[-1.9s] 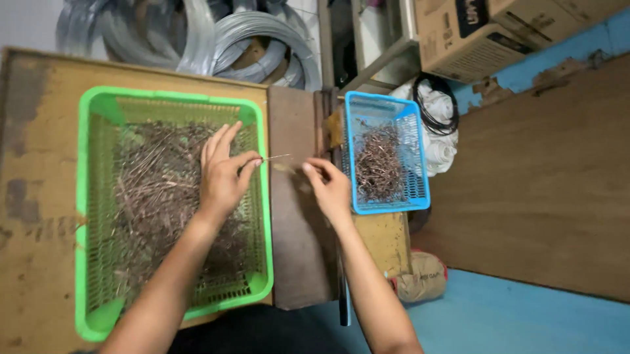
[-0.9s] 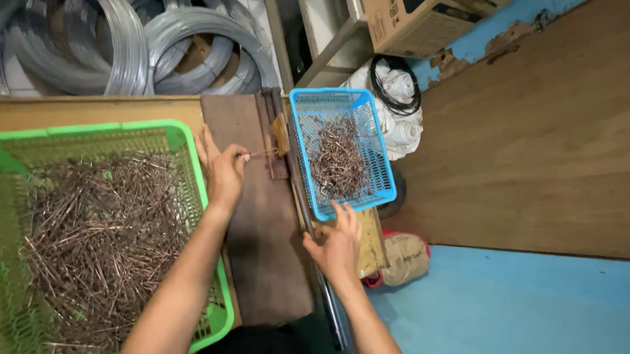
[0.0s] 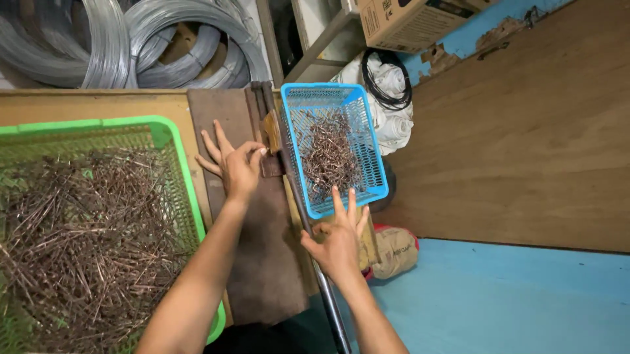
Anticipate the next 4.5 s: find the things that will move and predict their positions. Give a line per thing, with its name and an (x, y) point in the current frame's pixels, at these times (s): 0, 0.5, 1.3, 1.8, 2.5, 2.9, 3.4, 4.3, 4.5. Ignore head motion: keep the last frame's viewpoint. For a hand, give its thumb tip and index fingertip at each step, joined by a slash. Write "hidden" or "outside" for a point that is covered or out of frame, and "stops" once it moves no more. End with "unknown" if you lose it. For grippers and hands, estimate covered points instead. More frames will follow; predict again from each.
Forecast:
metal bending lever: (300, 211) (291, 211) (293, 208) stops
right hand: (304, 237)/(312, 235) (294, 238)/(303, 238) (303, 220)/(301, 258) (300, 219)/(300, 255) (299, 221)/(299, 256) (296, 222)/(292, 258) stops

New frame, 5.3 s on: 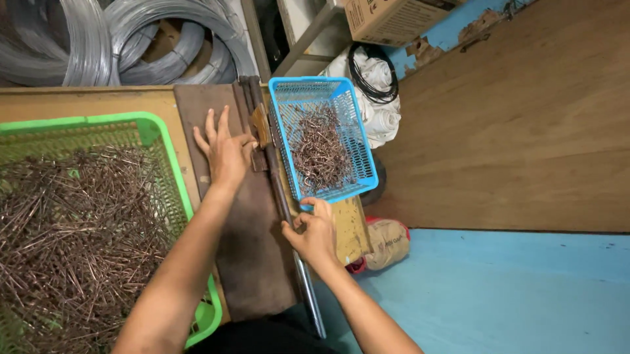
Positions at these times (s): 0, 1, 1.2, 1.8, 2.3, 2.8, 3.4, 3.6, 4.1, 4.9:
metal bending lever: (283, 203) (298, 205) (298, 203) (280, 200) stops
thin copper wire pieces: (264, 144) (267, 153) (266, 162) (255, 149) (284, 179) (315, 172) (321, 167) hidden hidden hidden
left hand: (255, 145)/(253, 142) (260, 156)/(259, 153) (258, 164)/(256, 163) (244, 159)/(241, 155) (273, 179)/(272, 175) (307, 179)/(307, 174) (313, 166)/(312, 160) (314, 160)/(312, 157) (279, 192)/(280, 190) (91, 246)/(77, 236)
right hand: (285, 226)/(297, 230) (295, 218)/(306, 222) (296, 217)/(307, 220) (281, 225)/(290, 228) (294, 187)/(298, 178) (322, 173)/(322, 172) (329, 169)/(331, 172) (339, 165)/(334, 174) (321, 167)/(316, 177) (106, 232)/(100, 224)

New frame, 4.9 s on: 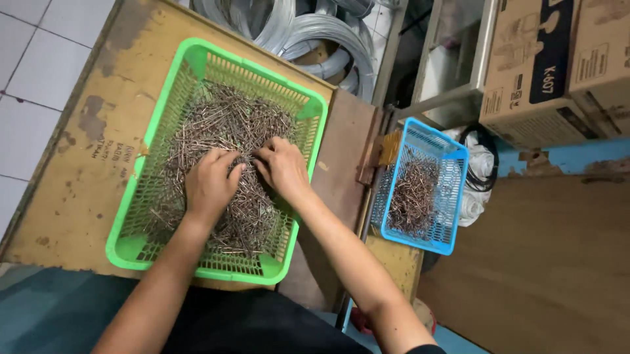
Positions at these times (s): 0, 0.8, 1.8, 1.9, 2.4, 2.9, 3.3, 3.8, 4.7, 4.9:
metal bending lever: (364, 221) (364, 221) (364, 221) (364, 221) (364, 221) (364, 221) (361, 218) (362, 217) (382, 224) (381, 224)
thin copper wire pieces: hidden (279, 152) (360, 176) (364, 178) (372, 175) (366, 162) (365, 155) (366, 152) (366, 156) (370, 161)
left hand: (241, 168)/(237, 156) (269, 158)/(271, 157) (346, 175)/(350, 174) (350, 176)/(355, 173) (358, 174)/(363, 169) (353, 157)/(352, 154) (352, 156)/(350, 153) (351, 151)/(351, 147) (354, 154)/(355, 153) (361, 159)/(364, 155)
right hand: (256, 164)/(256, 157) (286, 152)/(286, 147) (372, 182)/(368, 180) (377, 184)/(369, 183) (389, 180)/(380, 177) (375, 233)/(377, 239) (352, 257)/(352, 259) (358, 239)/(365, 243) (386, 243)/(391, 245) (383, 244)/(389, 246)

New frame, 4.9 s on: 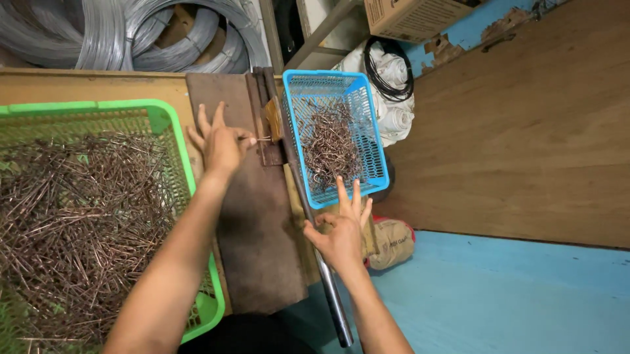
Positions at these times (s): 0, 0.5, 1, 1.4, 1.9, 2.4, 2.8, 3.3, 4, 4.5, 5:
metal bending lever: (303, 200) (299, 200) (294, 199) (294, 198) (293, 195) (290, 198) (290, 198) (290, 193) (289, 193) (291, 195) (291, 201)
thin copper wire pieces: (264, 140) (275, 137) (277, 136) (278, 135) (278, 134) (275, 135) (272, 132) (275, 133) (276, 136) stops
left hand: (253, 142)/(254, 137) (263, 140)/(264, 139) (264, 139)/(265, 137) (267, 138)/(267, 136) (267, 137)/(268, 136) (266, 136)/(269, 134) (265, 134)/(266, 141) (271, 135)/(270, 139) (268, 137)/(273, 135) (269, 138)/(271, 135) (266, 142)/(266, 137)
right hand: (306, 226)/(313, 225) (300, 227)/(307, 227) (294, 227)/(301, 225) (302, 212)/(281, 238) (303, 216)/(301, 252) (299, 221)/(295, 253) (298, 222)/(294, 251) (299, 220)/(299, 252) (299, 219)/(297, 252) (298, 221)/(298, 248) (292, 227)/(305, 231)

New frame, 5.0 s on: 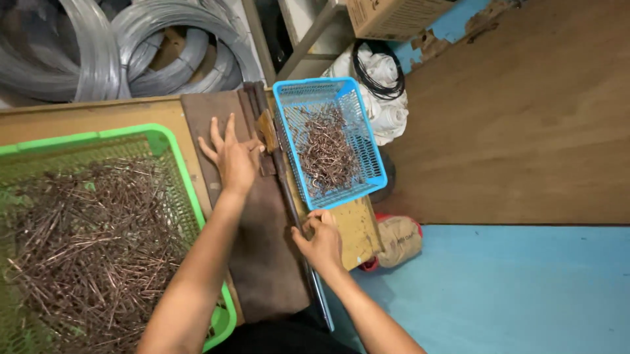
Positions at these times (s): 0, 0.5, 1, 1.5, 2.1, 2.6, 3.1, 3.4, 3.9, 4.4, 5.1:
metal bending lever: (290, 205) (301, 208) (304, 208) (288, 203) (289, 208) stops
thin copper wire pieces: (269, 148) (270, 151) (275, 172) (265, 172) (280, 174) (334, 180) (337, 156) (334, 153) hidden hidden hidden
left hand: (261, 151)/(260, 145) (262, 155)/(262, 152) (264, 174)/(262, 172) (251, 177)/(249, 173) (269, 177)/(268, 173) (326, 183)/(327, 178) (332, 156)/(331, 152) (329, 153)/(328, 153) (326, 173)/(327, 171) (180, 223)/(178, 220) (115, 251)/(111, 245)
right hand: (294, 230)/(306, 233) (303, 226)/(313, 228) (306, 225)/(315, 227) (292, 231)/(300, 231) (302, 192)/(305, 186) (341, 180)/(338, 177) (342, 157)/(345, 158) (341, 155)/(346, 156) (349, 159)/(350, 159) (207, 208)/(207, 204) (111, 229)/(114, 218)

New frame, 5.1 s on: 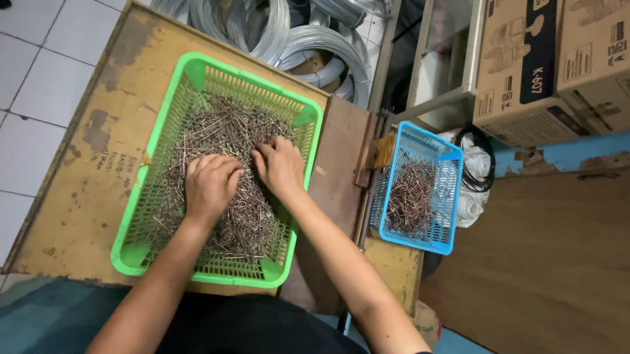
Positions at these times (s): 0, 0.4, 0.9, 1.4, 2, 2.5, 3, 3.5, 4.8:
metal bending lever: (363, 221) (363, 221) (363, 221) (363, 221) (363, 221) (362, 223) (361, 221) (362, 219) (379, 225)
thin copper wire pieces: hidden (251, 139) (308, 157) (357, 173) (364, 168) (364, 161) stops
left hand: (241, 173)/(241, 167) (244, 172)/(243, 167) (298, 158)/(299, 134) (346, 170)/(351, 167) (351, 165)/(351, 162) (352, 157)/(350, 155) (350, 155)/(348, 153) (346, 153)/(345, 151) (349, 159)/(349, 158)
right hand: (254, 155)/(258, 150) (256, 145)/(257, 145) (325, 161)/(321, 162) (367, 175)/(364, 171) (378, 188)/(386, 179) (358, 238)/(368, 246) (358, 238)/(369, 246) (359, 238)/(367, 244) (378, 238)/(387, 241)

